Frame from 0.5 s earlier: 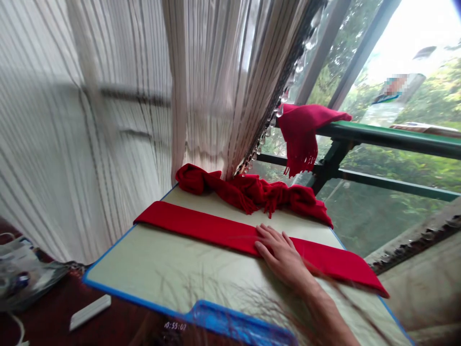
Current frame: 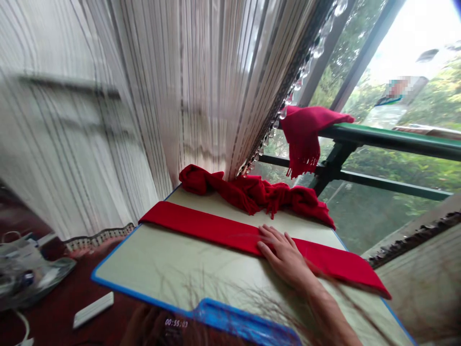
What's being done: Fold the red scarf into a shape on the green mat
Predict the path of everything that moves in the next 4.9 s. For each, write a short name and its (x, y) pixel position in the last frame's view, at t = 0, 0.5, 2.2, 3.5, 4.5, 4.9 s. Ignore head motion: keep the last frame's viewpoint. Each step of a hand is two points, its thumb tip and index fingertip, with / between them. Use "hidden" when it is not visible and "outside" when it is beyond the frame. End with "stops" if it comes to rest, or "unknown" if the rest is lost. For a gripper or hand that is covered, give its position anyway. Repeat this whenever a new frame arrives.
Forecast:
red scarf folded into a long strip: (246, 239) (246, 239) (239, 229) (223, 232) (216, 231) (211, 230)
right hand: (259, 243)/(257, 230) (257, 246)/(254, 228) (337, 239)/(327, 228) (332, 256)/(329, 238) (333, 257)/(335, 237) (329, 254)/(328, 238)

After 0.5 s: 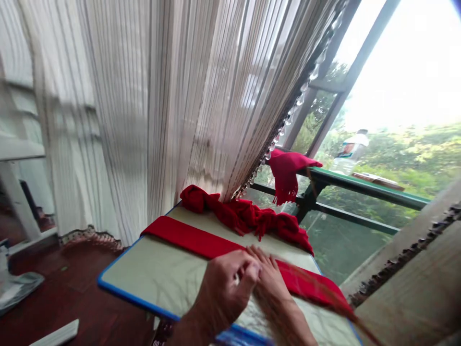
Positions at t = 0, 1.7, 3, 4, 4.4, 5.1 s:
red scarf folded into a long strip: (223, 248) (231, 248) (215, 250) (209, 249) (205, 247) (223, 248)
left hand: (256, 267)/(263, 267) (296, 279)/(298, 259) (262, 272)/(264, 252) (261, 282)/(266, 255) (258, 285)/(266, 254) (287, 281)/(287, 282)
right hand: (245, 265)/(244, 249) (313, 263)/(306, 252) (310, 279)/(308, 263) (310, 281)/(313, 262) (306, 277)/(307, 263) (309, 274)/(302, 266)

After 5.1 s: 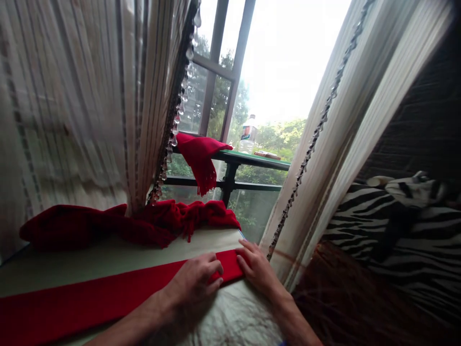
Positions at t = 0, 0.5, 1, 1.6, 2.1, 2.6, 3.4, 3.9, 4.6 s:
red scarf folded into a long strip: (130, 291) (146, 283) (148, 284) (142, 284) (139, 286) (134, 285) (131, 287) (130, 287) (139, 285)
left hand: (217, 281)/(218, 282) (219, 277)/(220, 284) (218, 275)/(218, 283) (217, 264)/(219, 258) (224, 281)/(225, 259) (206, 255)/(209, 259) (205, 253)/(207, 256) (207, 253)/(212, 251) (223, 283)/(230, 263)

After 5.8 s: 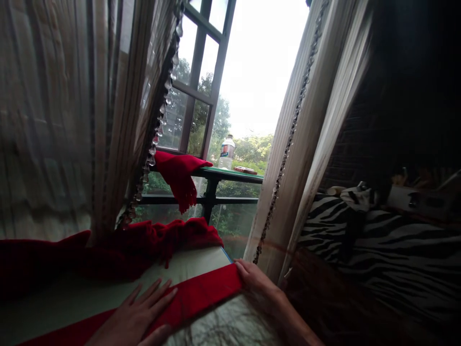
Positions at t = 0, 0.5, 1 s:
red scarf folded into a long strip: (108, 320) (103, 322) (103, 328)
right hand: (234, 264)/(228, 260) (225, 255)/(229, 261) (222, 254)/(228, 260)

